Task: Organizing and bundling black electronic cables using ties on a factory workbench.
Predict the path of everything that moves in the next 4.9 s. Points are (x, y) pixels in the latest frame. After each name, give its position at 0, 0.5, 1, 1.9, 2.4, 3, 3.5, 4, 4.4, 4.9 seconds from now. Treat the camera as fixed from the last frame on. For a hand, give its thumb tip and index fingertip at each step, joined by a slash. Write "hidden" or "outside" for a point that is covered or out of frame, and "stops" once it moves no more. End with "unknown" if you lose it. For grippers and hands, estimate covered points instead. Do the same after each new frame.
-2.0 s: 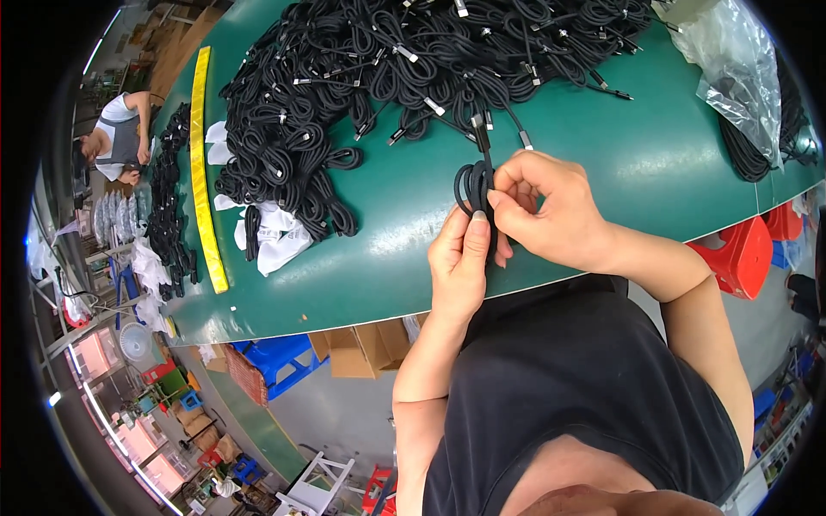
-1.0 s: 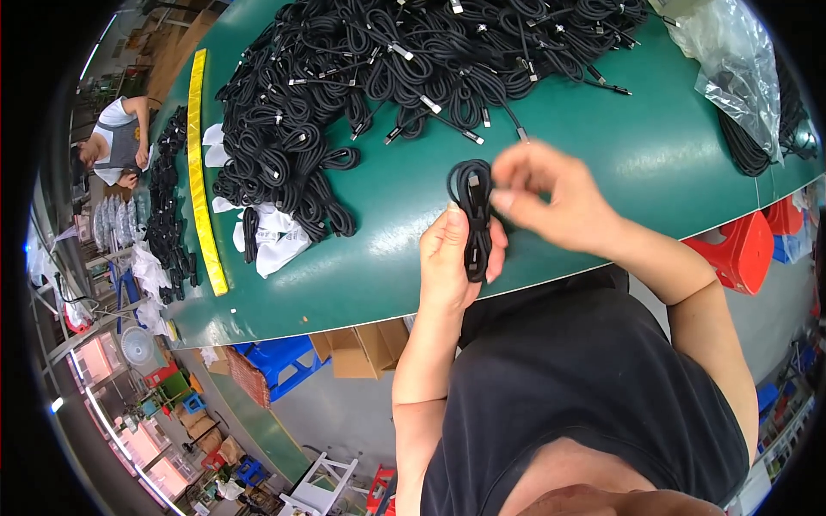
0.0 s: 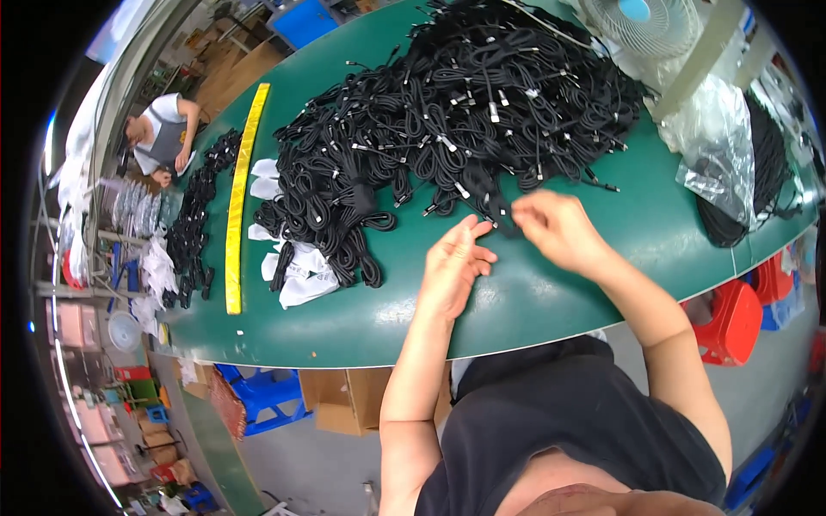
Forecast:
coiled black cable: (488, 200) (490, 278) (473, 283) (468, 297) (466, 294) (468, 287) (480, 289) (388, 257) hidden hidden
coiled black cable: hidden hidden hidden hidden hidden hidden hidden (487, 197) (508, 215) (505, 304)
left hand: (465, 231)/(476, 219) (500, 289)/(503, 265) (474, 292)/(487, 273) (461, 318)/(447, 267) (479, 309)/(476, 281) (482, 300)/(480, 269) (439, 287)/(460, 280) (341, 279)/(375, 272) (466, 294)/(480, 287) (506, 307)/(493, 284)
right hand: (520, 221)/(520, 212) (512, 297)/(517, 288) (508, 315)/(507, 297) (498, 320)/(491, 278) (510, 305)/(505, 292) (511, 291)/(502, 265) (513, 282)/(499, 265) (495, 227)/(502, 211) (520, 258)/(535, 243) (518, 345)/(525, 321)

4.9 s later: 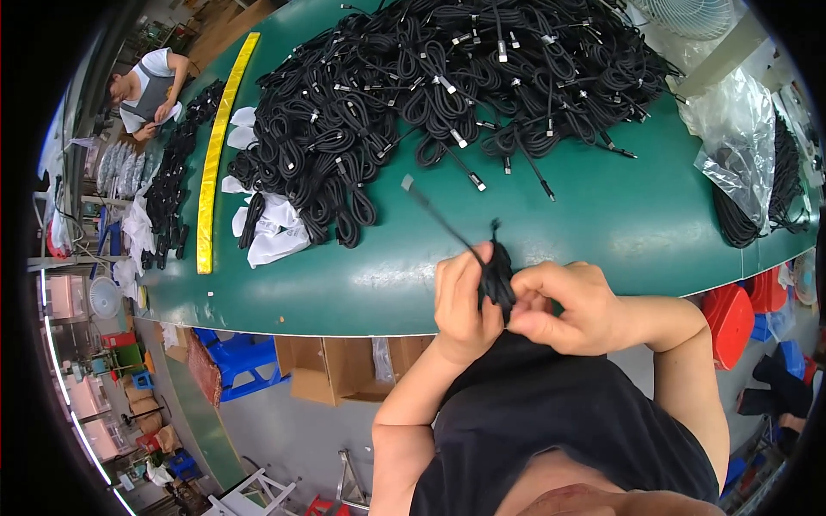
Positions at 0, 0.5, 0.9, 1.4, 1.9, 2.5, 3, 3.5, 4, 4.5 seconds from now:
coiled black cable: (497, 277) (484, 282) (468, 262) (469, 263) (484, 258) (447, 261) (472, 259) (481, 250) (478, 272) (483, 254)
left hand: (498, 280)/(484, 252) (500, 300)/(497, 269) (473, 278)/(483, 251) (473, 269)/(479, 251) (424, 301)/(440, 237) (458, 277)/(454, 248) (479, 275)/(479, 246) (450, 267)/(424, 215) (436, 271)/(433, 238) (440, 266)/(458, 221)
right hand: (512, 330)/(521, 301) (523, 276)/(523, 266) (514, 290)/(513, 283) (515, 273)/(509, 240) (509, 279)/(506, 240) (522, 268)/(518, 257) (515, 275)/(514, 261) (514, 267)/(507, 243) (506, 297)/(502, 263) (498, 316)/(503, 263)

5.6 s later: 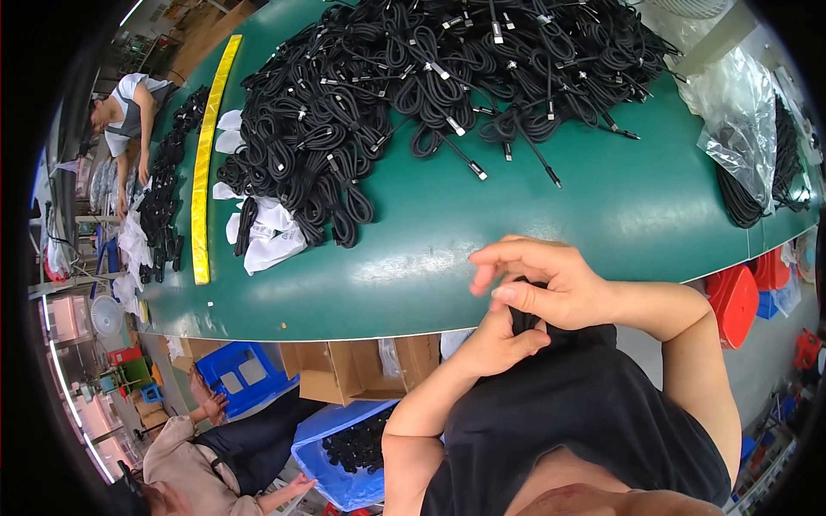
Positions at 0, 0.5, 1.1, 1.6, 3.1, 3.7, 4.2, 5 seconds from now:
coiled black cable: (524, 307) (353, 195) hidden hidden hidden hidden hidden hidden
coiled black cable: (432, 133) (427, 135) (492, 235) (480, 240) (475, 270) (470, 271) (459, 254) (445, 209)
left hand: (544, 340)/(548, 312) (340, 218)/(359, 195) (470, 237)/(481, 206) (470, 245)/(477, 208) (446, 277)/(432, 235) (490, 288)/(477, 253) (470, 263)/(457, 235) (403, 215)/(390, 186)
right hand: (506, 281)/(478, 258) (433, 174)/(436, 153) (520, 297)/(517, 279) (524, 262)/(531, 254) (533, 267)/(511, 256) (516, 279)/(510, 267) (516, 270)/(515, 261) (481, 225)/(461, 173)

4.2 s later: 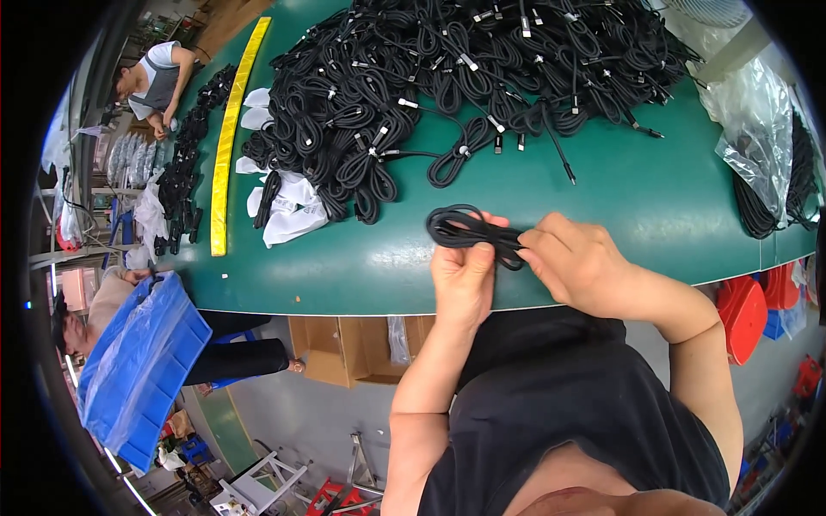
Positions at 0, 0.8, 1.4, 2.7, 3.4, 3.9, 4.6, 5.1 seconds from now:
coiled black cable: (480, 233) (469, 188) (454, 190) (465, 187) (457, 187) (452, 186) (448, 195) (462, 237)
long yellow strip: (227, 134) (227, 134) (227, 134) (227, 134) (255, 102) (268, 119) (263, 130) (263, 130)
left hand: (489, 246)/(478, 218) (428, 192)/(416, 164) (423, 200)/(420, 184) (256, 164)/(254, 160) (247, 190)/(232, 193) (269, 195)/(257, 196) (267, 179)/(237, 166) (447, 262)/(443, 232)
right hand: (533, 256)/(533, 246) (503, 206)/(487, 155) (490, 159)/(470, 167) (498, 168)/(483, 170) (492, 173)/(477, 174) (481, 172)/(469, 174) (483, 183)/(467, 177) (467, 208)/(462, 201)

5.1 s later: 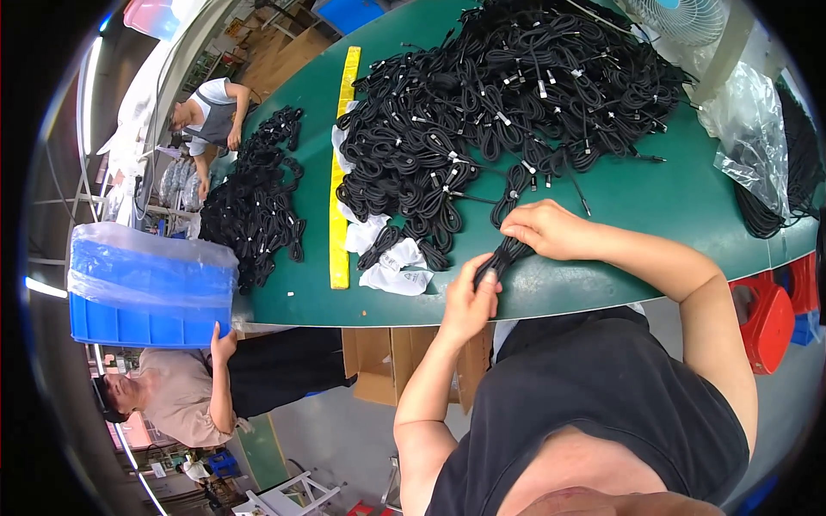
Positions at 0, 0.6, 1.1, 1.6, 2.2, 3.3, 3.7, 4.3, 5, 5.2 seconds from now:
coiled black cable: (512, 193) (510, 204) (517, 198) (500, 214) (513, 227) (538, 243) (501, 224) (500, 242) (520, 245) (536, 251)
left hand: (494, 276)/(491, 253) (367, 157)/(374, 155) (450, 236)/(453, 220) (508, 225)/(506, 201) (514, 234)/(517, 217) (531, 250)/(544, 233) (490, 240)/(479, 213) (517, 259)/(510, 231) (510, 260)/(496, 220) (500, 260)/(497, 234)
right hand: (509, 232)/(505, 228) (503, 177)/(509, 172) (556, 186)/(560, 186) (567, 225)/(570, 208) (540, 245)/(556, 243) (520, 193)/(511, 190) (518, 217)/(512, 195) (532, 262)/(533, 248) (545, 256)/(538, 235) (549, 254)/(548, 233)

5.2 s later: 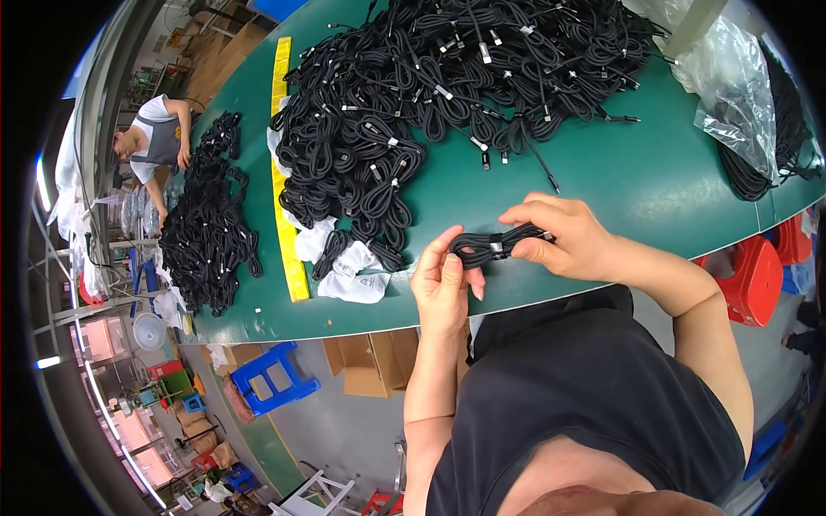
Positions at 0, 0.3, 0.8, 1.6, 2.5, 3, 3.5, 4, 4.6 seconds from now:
coiled black cable: (497, 245) (475, 220) hidden hidden hidden hidden hidden hidden hidden
coiled black cable: hidden hidden (441, 163) (442, 221) (462, 215) (480, 242) (454, 239) (471, 230) (474, 238)
left hand: (456, 259)/(450, 228) (444, 246)/(444, 234) (418, 215)/(439, 192) (459, 235)/(436, 201) (463, 228)/(460, 202) (468, 253)/(473, 229) (434, 247)/(456, 215) (485, 243)/(480, 221) (487, 254)/(484, 231)
right hand: (511, 250)/(508, 225) (462, 175)/(487, 182) (477, 176)/(478, 165) (490, 235)/(497, 227) (493, 244)/(489, 222) (495, 221)/(485, 199) (515, 263)/(481, 255) (504, 258)/(507, 248) (508, 256)/(511, 245)

